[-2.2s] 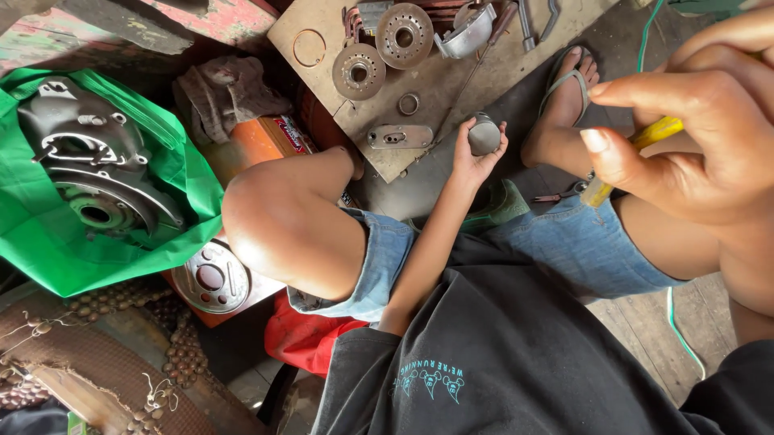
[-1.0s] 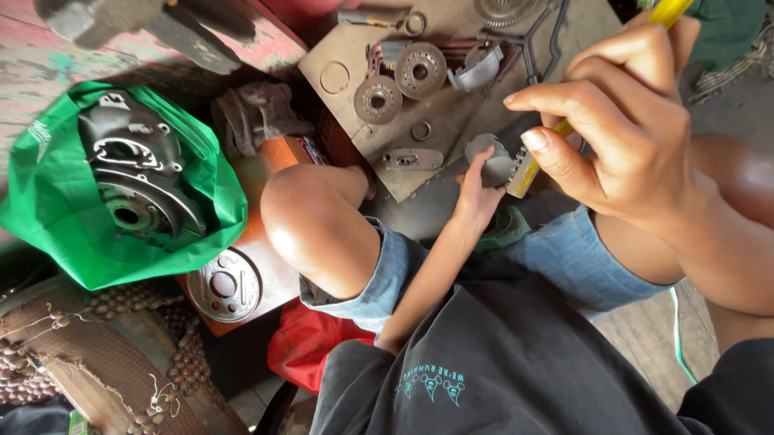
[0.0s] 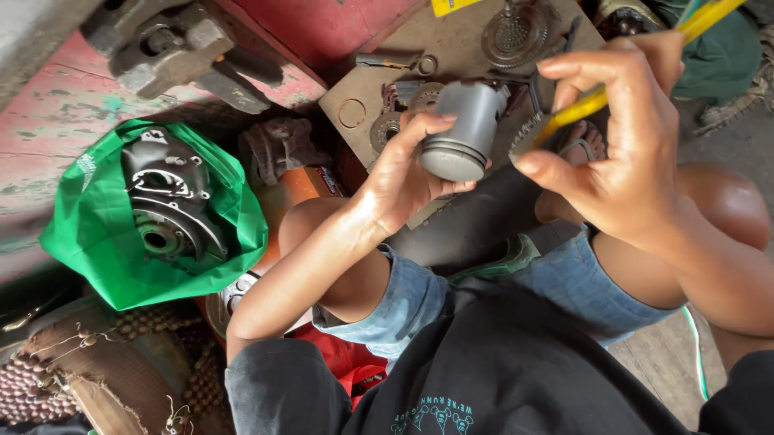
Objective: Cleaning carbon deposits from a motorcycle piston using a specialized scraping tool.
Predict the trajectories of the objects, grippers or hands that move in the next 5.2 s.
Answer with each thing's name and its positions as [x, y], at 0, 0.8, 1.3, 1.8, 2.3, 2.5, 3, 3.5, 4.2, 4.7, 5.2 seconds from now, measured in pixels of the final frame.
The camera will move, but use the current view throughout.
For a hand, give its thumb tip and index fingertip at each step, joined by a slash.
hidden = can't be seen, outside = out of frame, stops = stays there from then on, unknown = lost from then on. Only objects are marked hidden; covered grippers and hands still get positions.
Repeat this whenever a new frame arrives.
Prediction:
silver metal piston: [462, 130] [451, 187] [476, 189] [501, 189] [502, 178] [499, 179] [494, 178] [495, 173] [487, 172] [483, 190] outside
yellow-handled wire brush: [611, 89] [567, 124] [587, 140] [600, 160] [594, 181] [592, 187] [565, 190] [564, 189] [584, 182] [684, 133] [753, 70]
left hand: [443, 122]/[451, 108] [440, 223]/[437, 139] [483, 247]/[457, 140] [521, 252]/[477, 134] [514, 234]/[464, 125] [516, 231]/[462, 127] [511, 225]/[478, 126] [505, 212]/[481, 127] [502, 204]/[477, 126] [514, 238]/[471, 131] outside
right hand: [509, 154]/[546, 71] [459, 232]/[479, 179] [504, 205]/[553, 116] [504, 250]/[534, 180] [512, 242]/[558, 163] [509, 244]/[560, 168] [491, 222]/[548, 170] [497, 226]/[554, 193] [489, 228]/[538, 208] [592, 187]/[679, 86] [701, 86]/[720, 64]

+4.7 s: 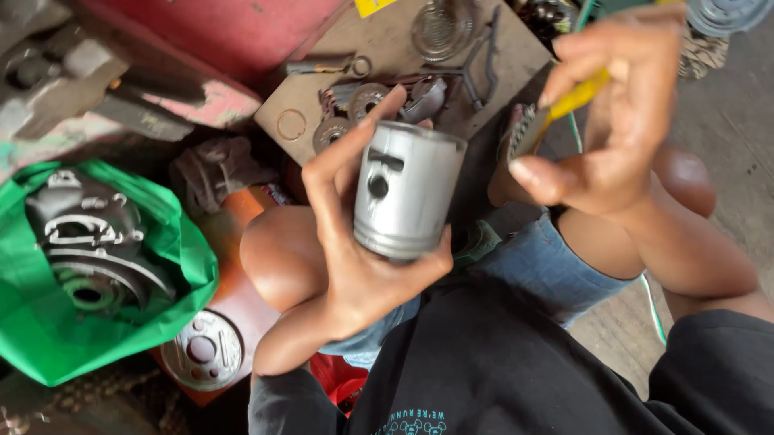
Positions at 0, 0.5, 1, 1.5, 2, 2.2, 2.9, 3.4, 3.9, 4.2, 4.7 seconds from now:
silver metal piston: [408, 190] outside outside [764, 231] [549, 214] [515, 183] [468, 164] [443, 151] [420, 148] [424, 141] [440, 138]
yellow-handled wire brush: [588, 91] [637, 16] [653, 27] [603, 50] [601, 55] [620, 47] [577, 44] [517, 40] [488, 41] [488, 53] [494, 69]
left hand: [453, 229]/[376, 132] outside outside [760, 296]/outside [532, 258]/[586, 188] [509, 218]/[541, 157] [466, 199]/[474, 143] [459, 191]/[461, 124] [437, 185]/[424, 121] [439, 181]/[417, 114] [449, 179]/[431, 115]
right hand: [516, 161]/[573, 45] [595, 40]/[607, 15] [584, 53]/outside [547, 72]/[566, 12] [548, 78]/[559, 20] [566, 69]/[574, 10] [511, 179]/[502, 107] [452, 163]/[441, 94] [423, 159]/[412, 86] [422, 167]/[416, 99] [432, 151]/[443, 77]

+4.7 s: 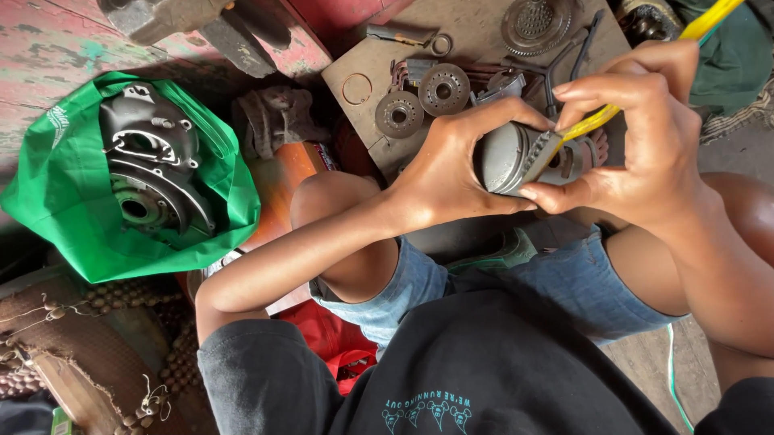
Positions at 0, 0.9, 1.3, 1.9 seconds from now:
silver metal piston: [536, 160] [542, 175] [541, 175] [555, 186]
yellow-handled wire brush: [619, 104] [613, 138] [626, 141] [671, 70]
left hand: [528, 204]/[537, 133] [539, 228]/[548, 151] [545, 229]/[550, 154] [548, 233]/[560, 148]
right hand: [516, 169]/[561, 97] [514, 213]/[560, 135] [522, 193]/[581, 123] [567, 118]/[651, 69]

